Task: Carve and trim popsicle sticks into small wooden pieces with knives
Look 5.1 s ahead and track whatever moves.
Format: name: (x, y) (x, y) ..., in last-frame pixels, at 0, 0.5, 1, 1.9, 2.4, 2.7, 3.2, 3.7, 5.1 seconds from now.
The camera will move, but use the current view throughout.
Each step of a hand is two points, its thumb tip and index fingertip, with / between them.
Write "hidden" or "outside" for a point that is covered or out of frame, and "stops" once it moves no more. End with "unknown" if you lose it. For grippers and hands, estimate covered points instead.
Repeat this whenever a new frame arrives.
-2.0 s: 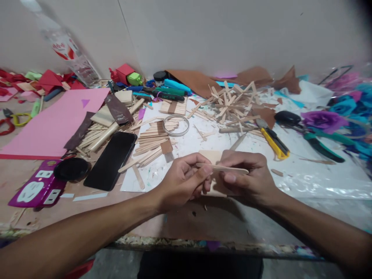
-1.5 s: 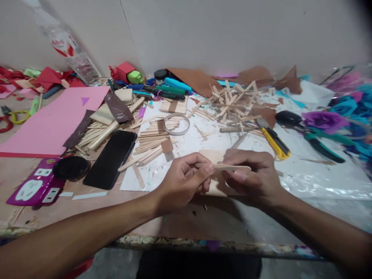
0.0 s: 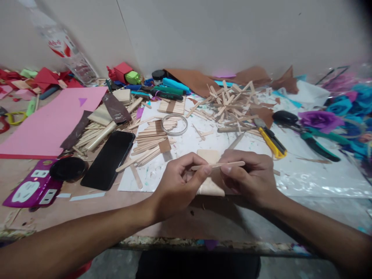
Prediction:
wooden popsicle stick: (218, 165) (213, 161) (214, 162) (212, 165) (213, 168) (215, 167) (216, 161) (215, 162) (212, 157)
left hand: (213, 165)/(207, 172) (202, 164)/(209, 161) (204, 164)/(209, 162) (204, 164)/(204, 167) (205, 168)/(203, 170) (207, 168)/(204, 174) (205, 165)/(206, 167) (215, 171)/(210, 174) (209, 171)/(208, 174)
right hand: (220, 163)/(221, 174) (216, 161)/(213, 168) (216, 164)/(207, 164) (212, 170)/(202, 170) (213, 172)/(205, 174) (215, 168)/(208, 168) (219, 158)/(221, 178) (216, 158)/(218, 172) (211, 167)/(212, 169)

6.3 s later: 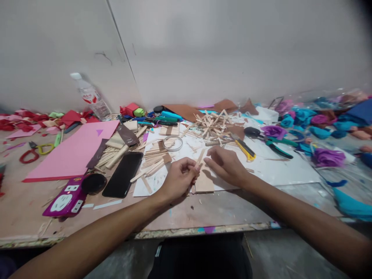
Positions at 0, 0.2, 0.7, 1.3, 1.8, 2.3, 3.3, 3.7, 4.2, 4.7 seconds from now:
wooden popsicle stick: (199, 161) (200, 161) (199, 162) (201, 162) (202, 167) stops
wood-handled carving knife: (221, 150) (221, 150) (221, 150) (221, 150) (221, 150) (221, 150) (230, 138) (228, 143) (204, 149) (206, 149)
left hand: (203, 165)/(198, 170) (205, 166)/(199, 171) (206, 167)/(199, 173) (207, 168)/(198, 172) (205, 169)/(200, 173) (195, 174)/(199, 171) (194, 171)/(198, 174) (197, 171)/(199, 176) (197, 175)/(201, 177) (197, 175)/(202, 174)
right hand: (206, 159)/(206, 158) (202, 164)/(201, 161) (201, 163)/(202, 169) (202, 157)/(208, 169) (203, 162)/(202, 161) (207, 167)/(205, 167) (229, 136)/(226, 140) (231, 121)/(224, 150) (196, 137)/(207, 149) (196, 138)/(210, 149)

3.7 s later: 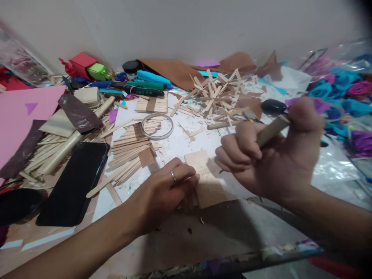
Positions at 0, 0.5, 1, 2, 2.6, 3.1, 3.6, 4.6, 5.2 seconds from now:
wooden popsicle stick: (206, 175) (202, 173) (203, 174) hidden (203, 174) (200, 173) (200, 172) stops
wood-handled carving knife: (264, 136) (217, 152) (224, 154) hidden (220, 155) hidden hidden (225, 154) (233, 142)
left hand: (196, 177)/(198, 183) (196, 183)/(202, 185) (196, 183)/(203, 181) (195, 183)/(202, 194) (194, 189)/(201, 191) (192, 190)/(197, 195) (194, 191)/(200, 196) (194, 181)/(195, 181) (188, 175)/(193, 176)
right hand: (294, 82)/(263, 155) (203, 124)/(225, 153) (205, 131)/(234, 157) (195, 144)/(220, 169) (220, 115)/(240, 151) (205, 140)/(231, 166) (212, 140)/(235, 170) (243, 108)/(245, 150) (212, 107)/(242, 142)

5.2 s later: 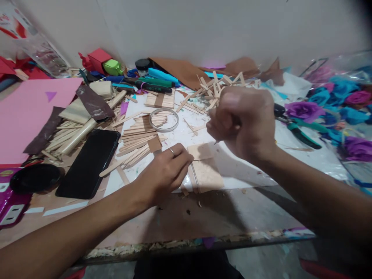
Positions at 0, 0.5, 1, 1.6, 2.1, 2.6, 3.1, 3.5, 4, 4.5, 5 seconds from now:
wooden popsicle stick: (199, 158) (191, 152) (186, 156) (187, 154) (190, 152) (191, 154) (177, 128) (165, 121) (171, 126) stops
wooden popsicle stick: (193, 179) (193, 179) (193, 179) (193, 179) (193, 179) (193, 179) (193, 179) (193, 179) (193, 179) (192, 194) (188, 164)
wood-handled carving knife: (230, 128) (225, 152) (212, 165) (216, 161) (218, 154) (217, 155) hidden hidden hidden (221, 125) (221, 125)
left hand: (190, 162)/(194, 164) (190, 149)/(185, 157) (188, 152)/(187, 162) (188, 152)/(186, 162) (193, 155)/(189, 166) (196, 159)/(191, 167) (178, 139)/(176, 148) (170, 130)/(168, 138) (175, 134)/(170, 142) (176, 138)/(171, 145) (174, 138)/(171, 145)
right hand: (215, 96)/(236, 127) (203, 150)/(202, 149) (195, 158)/(196, 157) (199, 155)/(195, 153) (201, 151)/(200, 147) (200, 153)/(198, 148) (210, 128)/(208, 120) (202, 134)/(200, 134) (196, 148)/(190, 140) (194, 185)/(185, 179) (196, 169)/(192, 168)

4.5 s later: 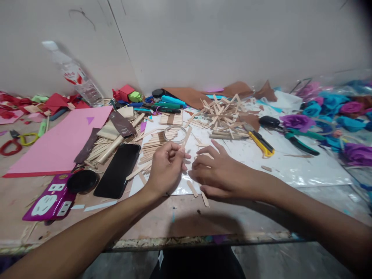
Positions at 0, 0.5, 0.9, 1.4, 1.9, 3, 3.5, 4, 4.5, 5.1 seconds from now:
wooden popsicle stick: (185, 140) (185, 140) (186, 139) (186, 139) (187, 139) (199, 154) (194, 137) (196, 139) (195, 144) (205, 157)
wooden popsicle stick: (202, 191) (198, 165) (199, 152) (199, 151) (201, 151) (199, 152) (201, 151) (203, 152) (196, 144) (196, 144)
left hand: (188, 147)/(184, 153) (186, 148)/(184, 153) (185, 149)/(184, 154) (181, 152)/(183, 153) (183, 154)/(185, 154) (193, 164)/(200, 158) (188, 154)/(191, 150) (190, 153)/(193, 153) (199, 152)/(199, 160) (209, 163)/(206, 175)
right hand: (204, 186)/(195, 182) (204, 170)/(201, 170) (205, 160)/(199, 159) (205, 156)/(198, 157) (208, 157)/(197, 158) (204, 160)/(199, 167) (205, 156)/(201, 166) (205, 155)/(202, 166) (207, 146)/(204, 142) (204, 150)/(207, 162)

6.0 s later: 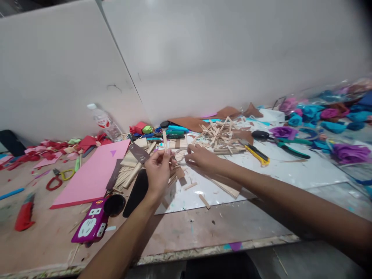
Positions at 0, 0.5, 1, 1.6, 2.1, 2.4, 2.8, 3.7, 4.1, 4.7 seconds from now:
wooden popsicle stick: (165, 142) (173, 144) (173, 143) (185, 151) (178, 148) (176, 146) (191, 151) (174, 144) (183, 145) (183, 145)
thin white tape roll: (181, 157) (188, 158) (191, 165) (198, 165) (195, 165) (196, 163) (201, 169) (191, 163) (194, 169) (191, 170)
left hand: (171, 149)/(173, 154) (179, 152)/(178, 155) (174, 151)/(174, 157) (184, 161)/(181, 166) (179, 157)/(177, 165) (179, 156)/(178, 163) (192, 164)/(190, 170) (179, 151)/(179, 154) (187, 155)/(184, 159) (186, 154)/(184, 161)
right hand: (188, 162)/(188, 163) (201, 169)/(195, 172) (203, 167)/(200, 157) (207, 164)/(201, 161) (204, 172)/(209, 174) (205, 165)/(211, 172) (203, 166)/(198, 153) (201, 174)/(199, 172) (200, 173)/(206, 177) (200, 172)/(203, 179)

